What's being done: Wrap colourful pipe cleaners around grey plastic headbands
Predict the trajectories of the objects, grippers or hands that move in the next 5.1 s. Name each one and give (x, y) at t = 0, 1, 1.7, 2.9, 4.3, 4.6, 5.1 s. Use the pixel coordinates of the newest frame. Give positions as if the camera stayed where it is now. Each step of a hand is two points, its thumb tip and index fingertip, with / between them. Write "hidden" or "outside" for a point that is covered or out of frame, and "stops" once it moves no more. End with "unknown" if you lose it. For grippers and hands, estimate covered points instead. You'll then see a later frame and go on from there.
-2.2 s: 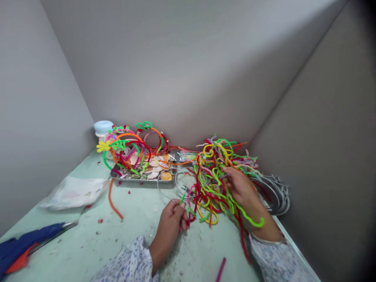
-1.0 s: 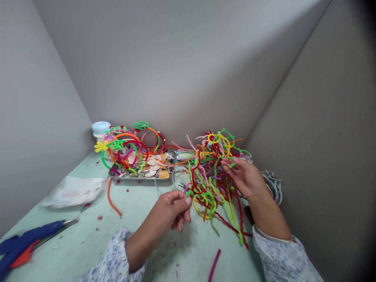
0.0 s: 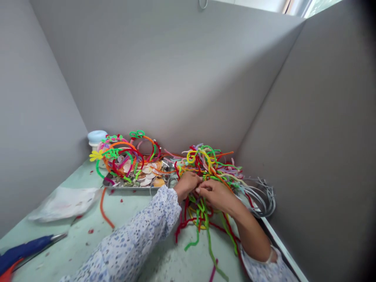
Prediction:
green pipe cleaner: (201, 201) (256, 126) (182, 190) (196, 209) (194, 229) (184, 240) (191, 236)
left hand: (204, 180)/(202, 184) (208, 179)/(207, 181) (173, 166)/(181, 173) (201, 197)/(206, 213) (197, 191)/(201, 204) (198, 196)/(203, 209) (200, 198)/(205, 211)
right hand: (199, 189)/(200, 195) (254, 127)/(248, 130) (189, 202)/(197, 219) (196, 182)/(198, 189) (196, 178)/(198, 186) (200, 176)/(201, 181) (206, 173)/(206, 177)

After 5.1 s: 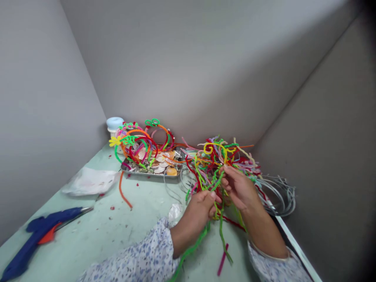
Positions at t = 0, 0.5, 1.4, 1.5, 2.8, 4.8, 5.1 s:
green pipe cleaner: (205, 226) (206, 223) (225, 206) (229, 209) (254, 206) (257, 201) (278, 218)
left hand: (215, 191)/(220, 204) (212, 191)/(217, 203) (225, 208)/(232, 225) (229, 214)/(236, 232) (237, 232)/(242, 250) (240, 237)/(246, 253) (251, 259)/(259, 281)
right hand: (224, 166)/(222, 170) (219, 170)/(214, 173) (238, 163)/(234, 166) (237, 164)/(234, 166) (273, 160)/(270, 165) (299, 164)/(295, 166) (306, 165)/(301, 167)

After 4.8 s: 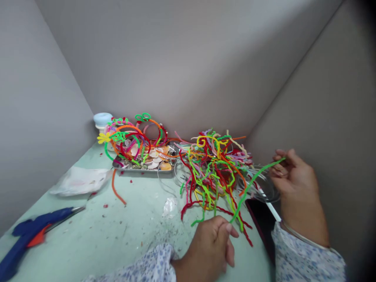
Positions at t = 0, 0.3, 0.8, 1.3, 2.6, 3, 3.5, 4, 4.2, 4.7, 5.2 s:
green pipe cleaner: (247, 190) (267, 204) (260, 227) (215, 228) stops
lilac pipe cleaner: hidden hidden hidden hidden hidden hidden (189, 167) (190, 171) (188, 174) (188, 175) (192, 170)
lime green pipe cleaner: hidden hidden (201, 185) (198, 182) (218, 150) (196, 162) (179, 164) (186, 173) (184, 176) (177, 163) (180, 166)
left hand: (231, 224)/(238, 239) (241, 244)/(248, 263) (184, 168)/(185, 172) (175, 163)/(177, 164) (180, 163)/(184, 163) (196, 174)/(199, 169) (176, 157)/(177, 161) (186, 167)/(185, 168) (185, 165)/(183, 168) (183, 162)/(179, 166) (184, 162)/(179, 168)
right hand: (287, 152)/(284, 154) (294, 152)/(289, 155) (238, 160)/(234, 167) (199, 175)/(198, 176) (226, 141)/(224, 144) (200, 156)/(197, 161) (198, 175)/(193, 174) (191, 174)/(184, 165) (194, 174)/(190, 173) (192, 176)/(189, 177) (199, 170)/(192, 168)

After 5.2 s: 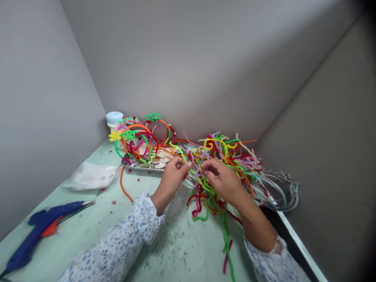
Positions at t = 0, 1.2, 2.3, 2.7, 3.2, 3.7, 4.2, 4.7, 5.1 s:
lilac pipe cleaner: (200, 172) (224, 167) (231, 167) (228, 169) (235, 169) (238, 168) (238, 168) (241, 168) (214, 153)
lime green pipe cleaner: (189, 167) (198, 174) hidden hidden hidden hidden hidden hidden hidden
left hand: (192, 163)/(187, 169) (196, 168)/(192, 170) (208, 179)/(209, 180) (205, 175)/(205, 178) (202, 184)/(205, 186) (202, 186)/(200, 188) (199, 181)/(195, 185) (200, 179)/(196, 184) (204, 172)/(202, 177)
right hand: (208, 172)/(201, 169) (231, 162)/(228, 157) (255, 147)/(256, 145) (262, 150)/(263, 144) (273, 149)/(276, 144) (282, 150)/(285, 149) (285, 150)/(288, 153) (288, 151)/(290, 153) (234, 153)/(226, 160)

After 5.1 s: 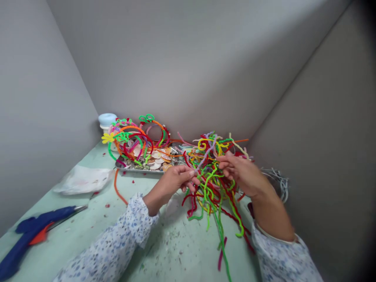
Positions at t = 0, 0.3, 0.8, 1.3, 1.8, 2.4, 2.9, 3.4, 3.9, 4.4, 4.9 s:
lilac pipe cleaner: (207, 153) (213, 155) (222, 158) (235, 163) (235, 169) (217, 153) (216, 161) (232, 179) (234, 182) (235, 187) (237, 188)
partly wrapped grey headband: hidden hidden hidden hidden hidden hidden (188, 182) (186, 178) (185, 174) (185, 173) (188, 174)
left hand: (197, 172)/(196, 177) (205, 179)/(202, 185) (207, 184)/(203, 191) (206, 193)/(199, 200) (201, 192)/(193, 198) (196, 176)/(192, 183) (191, 179)/(188, 186) (189, 197)/(189, 199) (184, 189)/(186, 190) (188, 193)/(191, 191) (190, 194)/(192, 185)
right hand: (226, 152)/(219, 159) (220, 153)/(218, 159) (223, 152)/(219, 156) (251, 146)/(245, 150) (259, 147)/(255, 152) (249, 149)/(241, 154) (206, 165)/(203, 169) (205, 184)/(202, 187) (200, 187)/(203, 185) (200, 189)/(202, 188) (200, 190)/(202, 189)

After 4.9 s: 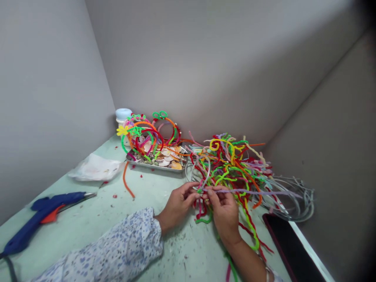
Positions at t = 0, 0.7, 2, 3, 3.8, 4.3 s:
lilac pipe cleaner: (253, 193) (251, 192) (258, 221) (240, 237) (168, 156) (203, 239)
left hand: (199, 194)/(201, 185) (199, 194)/(203, 188) (199, 195)/(202, 194) (196, 198)/(203, 197) (200, 199)/(204, 199) (199, 197)/(201, 200)
right hand: (210, 190)/(212, 190) (210, 192)/(211, 191) (204, 196)/(203, 195) (204, 199)/(199, 196) (203, 195)/(205, 196) (205, 196)/(203, 193)

